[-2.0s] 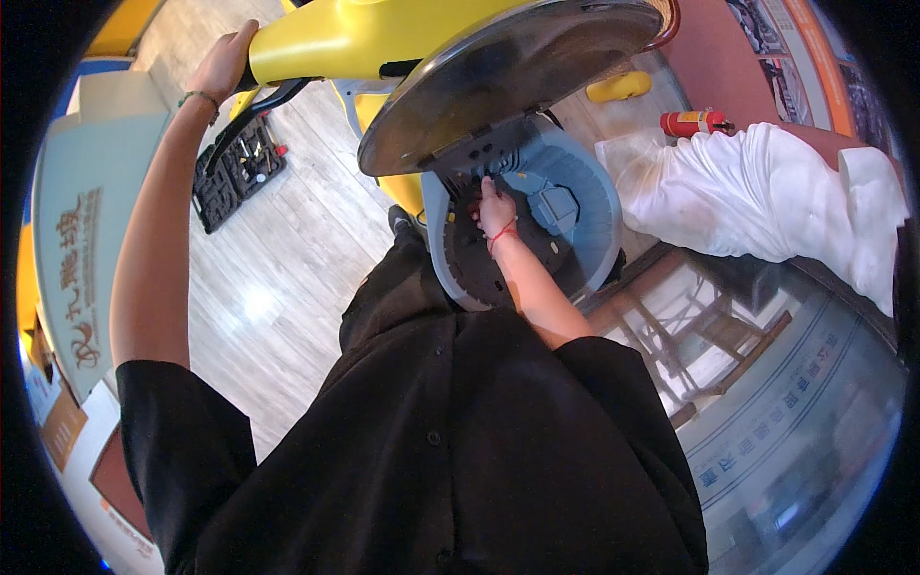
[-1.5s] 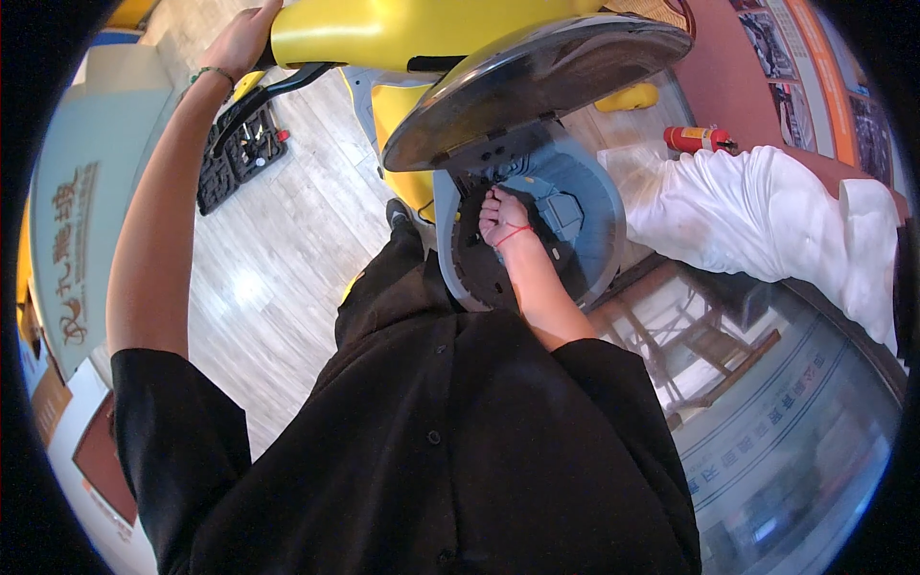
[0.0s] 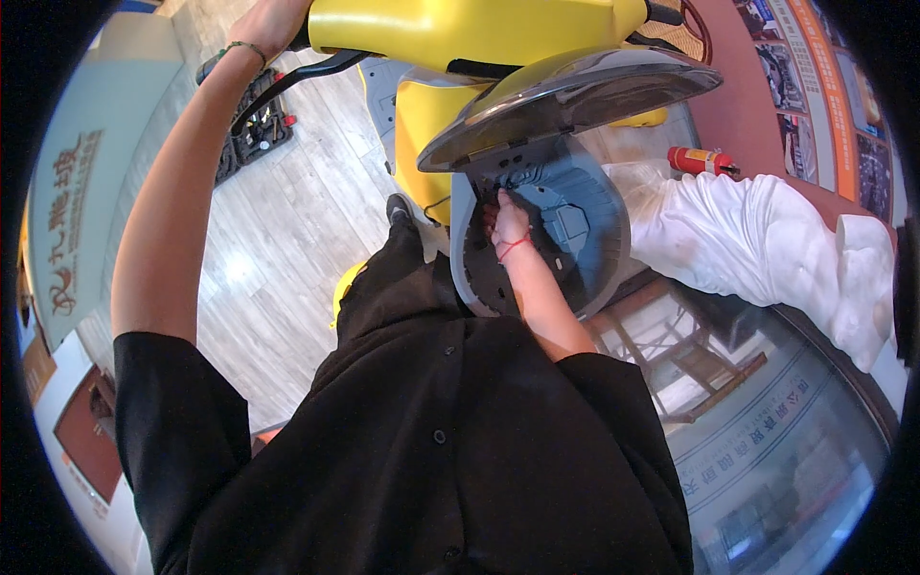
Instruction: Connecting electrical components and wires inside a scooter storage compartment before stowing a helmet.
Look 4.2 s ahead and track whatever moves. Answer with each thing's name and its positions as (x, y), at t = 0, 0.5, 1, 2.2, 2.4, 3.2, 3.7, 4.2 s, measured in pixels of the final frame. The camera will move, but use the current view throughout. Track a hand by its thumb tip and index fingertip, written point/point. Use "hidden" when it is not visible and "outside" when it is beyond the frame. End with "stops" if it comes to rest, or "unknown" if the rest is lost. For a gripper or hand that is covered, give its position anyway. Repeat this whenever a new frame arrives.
small dark hand tool: (499, 190) (505, 190) (503, 195) (522, 203) (522, 202) (517, 196) stops
right hand: (500, 191)/(493, 199) (506, 191)/(504, 198) (504, 193)/(500, 198) (515, 197)/(518, 197) (516, 195)/(521, 196) (519, 191)/(507, 198) stops

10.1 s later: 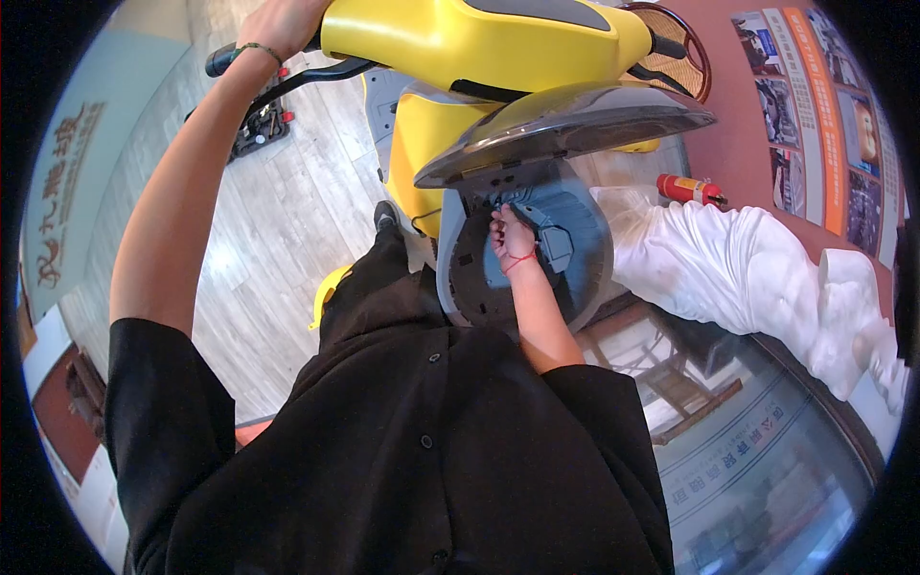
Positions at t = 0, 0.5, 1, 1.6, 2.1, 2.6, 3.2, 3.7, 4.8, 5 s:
small dark hand tool: (499, 207) (501, 208) (501, 207) (499, 205) (504, 207) (496, 200) (511, 223) (563, 391) hidden hidden
left hand: outside/(316, 2) outside/(317, 1) outside/(319, 4) outside/(320, 1) outside/(318, 1) outside/(310, 5) outside/(306, 4) outside (212, 260)/(213, 244) (217, 318)/(212, 306)
right hand: (504, 205)/(494, 216) (498, 207)/(501, 218) (505, 202)/(498, 211) (504, 201)/(498, 210) (496, 200)/(491, 208) (494, 199)/(489, 206) (501, 217)/(492, 224) (571, 393)/(568, 383) (535, 315)/(536, 319) (535, 291)/(543, 297)

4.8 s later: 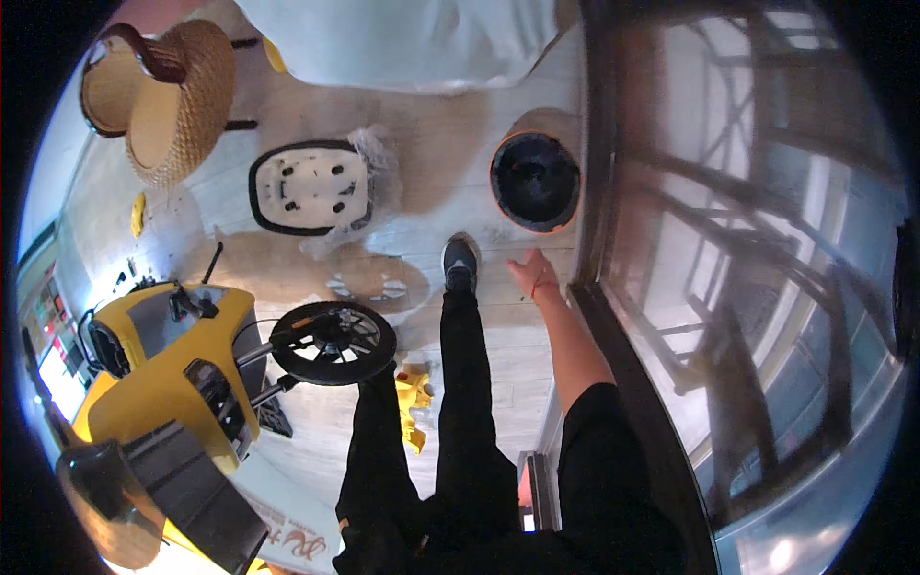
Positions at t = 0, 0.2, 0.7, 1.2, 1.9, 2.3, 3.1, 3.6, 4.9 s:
orange helmet: (535, 181) (514, 182) (355, 306) hidden (197, 574) (156, 511) (180, 506) (172, 564) outside
left hand: (256, 542)/(253, 533) (286, 561)/(285, 554) outside/(395, 574) outside (176, 565)/(170, 561) (120, 505)/(123, 496) (147, 442)/(161, 426) (165, 538)/(130, 506) (159, 572)/(135, 549)
right hand: (504, 261)/(523, 252) (482, 226)/(505, 210) (415, 303)/(416, 296) unknown

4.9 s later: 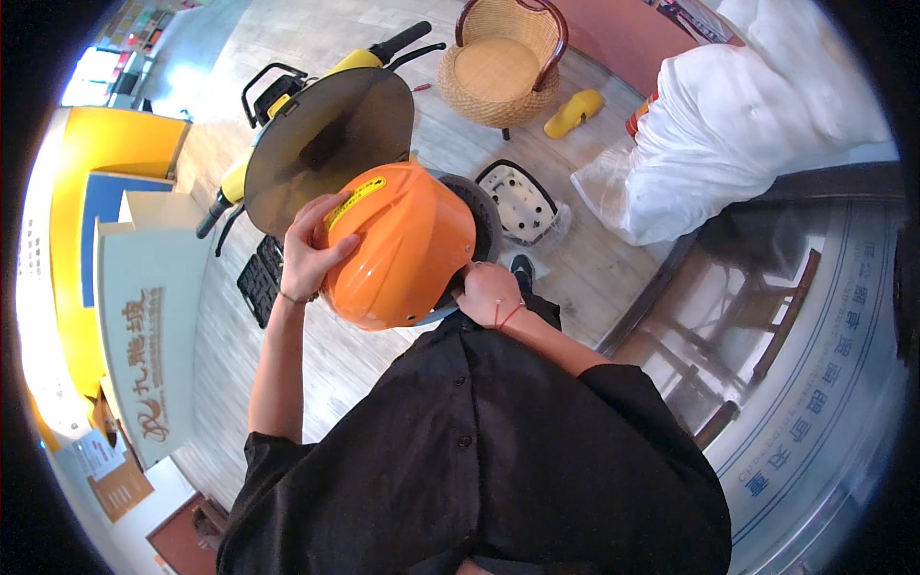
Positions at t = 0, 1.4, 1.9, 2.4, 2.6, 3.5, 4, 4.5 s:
orange helmet: (398, 246) (403, 229) (377, 210) (375, 228) (390, 226) (425, 245) (428, 249) (430, 252)
left hand: (354, 236)/(345, 198) (375, 222)/(355, 183) (327, 188)/(314, 163) (326, 200)/(320, 180) (340, 203)/(332, 180) (436, 240)/(424, 204) (437, 252)/(430, 213) (442, 248)/(432, 208)
right hand: (462, 292)/(471, 272) (477, 271)/(486, 277) (470, 250)/(470, 256) (471, 257)/(455, 271) (457, 273)/(458, 273) (527, 285)/(525, 282) (529, 287)/(527, 284) (518, 280)/(517, 276)

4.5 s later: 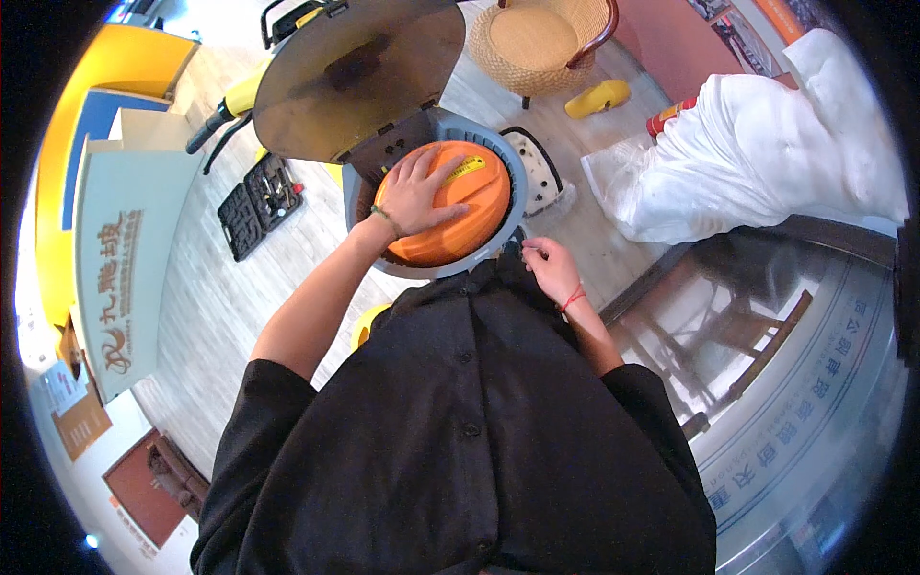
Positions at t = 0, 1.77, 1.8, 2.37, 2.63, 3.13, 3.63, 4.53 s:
dark translucent basket lid: (358, 78) (433, 196) stops
left hand: (459, 201)/(456, 156) (400, 290)/(403, 272) (390, 292)/(396, 280) (373, 324)/(376, 319) (401, 272)/(403, 264) unknown
right hand: (529, 250)/(526, 246) (504, 249)/(505, 261) (502, 250)/(505, 263) (560, 295)/(560, 297) (576, 312)/(570, 315) (601, 253)/(598, 259) (596, 278)/(596, 283) (499, 304)/(498, 303)

